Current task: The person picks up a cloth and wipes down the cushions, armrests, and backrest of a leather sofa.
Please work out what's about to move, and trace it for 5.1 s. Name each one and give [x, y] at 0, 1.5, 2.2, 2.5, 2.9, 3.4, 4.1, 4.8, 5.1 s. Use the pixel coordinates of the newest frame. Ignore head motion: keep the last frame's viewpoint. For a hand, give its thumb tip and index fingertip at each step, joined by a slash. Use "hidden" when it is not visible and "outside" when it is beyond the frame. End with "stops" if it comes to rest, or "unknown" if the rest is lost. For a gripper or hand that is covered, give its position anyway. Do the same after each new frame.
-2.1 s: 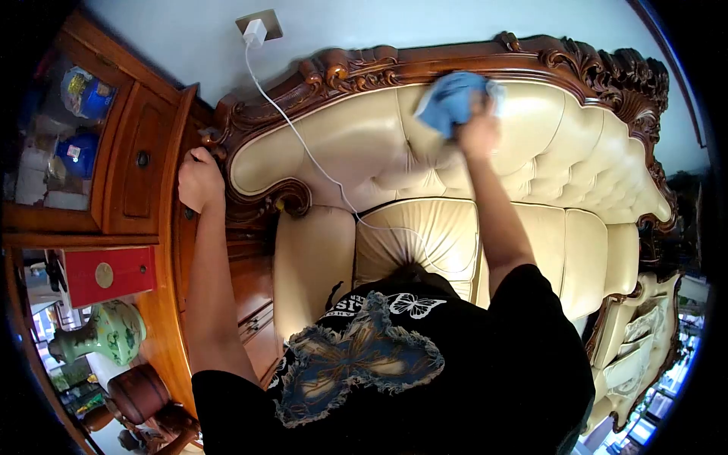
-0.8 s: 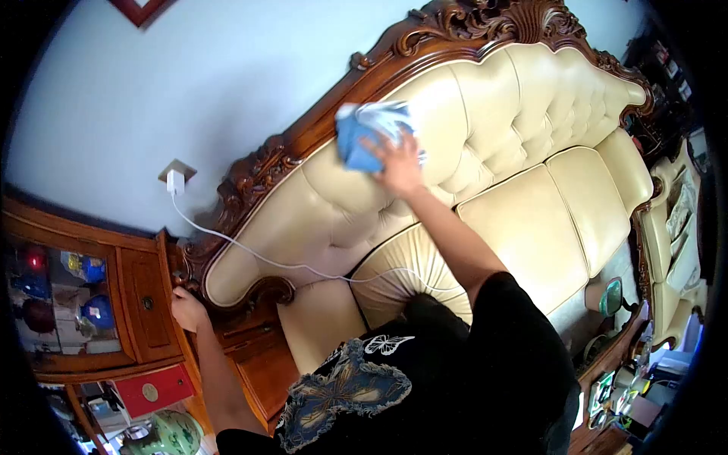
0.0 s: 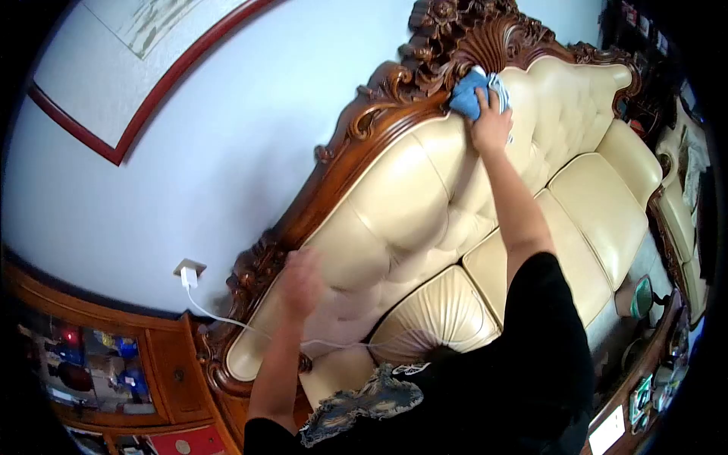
blue cleaning cloth: [478, 94] [503, 23] [535, 76] [454, 122] [477, 137] [498, 188] [465, 228] [484, 244] [451, 266]
left hand: [315, 276]/[315, 253] [367, 246]/[380, 227] stops
right hand: [471, 118]/[479, 90] [503, 29]/[509, 27] [526, 79]/[534, 61] [435, 144]/[439, 116] [462, 161]/[464, 130] [485, 199]/[500, 185] [448, 242]/[465, 218] [482, 234]/[489, 235] [446, 263]/[456, 259]

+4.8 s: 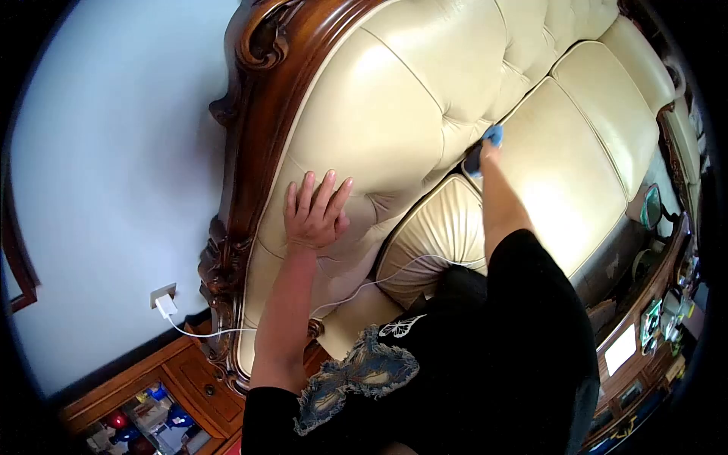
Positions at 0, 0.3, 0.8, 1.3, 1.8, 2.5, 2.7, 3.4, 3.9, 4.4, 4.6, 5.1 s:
blue cleaning cloth: [486, 148] [450, 182] [424, 202] [376, 251] [408, 183] outside outside [385, 94] outside [511, 73] [499, 103] [443, 176]
right hand: [483, 137]/[490, 136] [444, 181]/[455, 172] [406, 207]/[425, 187] [379, 237]/[372, 238] [443, 179]/[424, 164] [449, 12]/outside outside [404, 131]/[368, 117] outside [498, 91]/[514, 70] [482, 109]/[501, 103] [426, 178]/[455, 171]

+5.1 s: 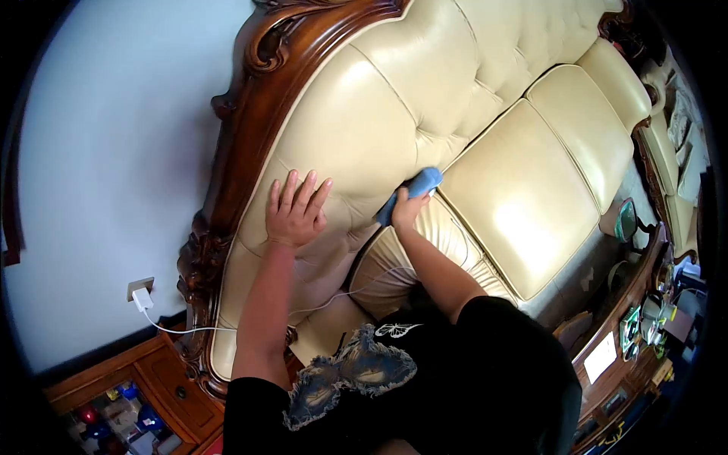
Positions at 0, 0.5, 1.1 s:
blue cleaning cloth: [416, 188] [455, 167] [364, 233]
right hand: [401, 188]/[429, 183] [453, 153]/[452, 158] [364, 225]/[352, 226]

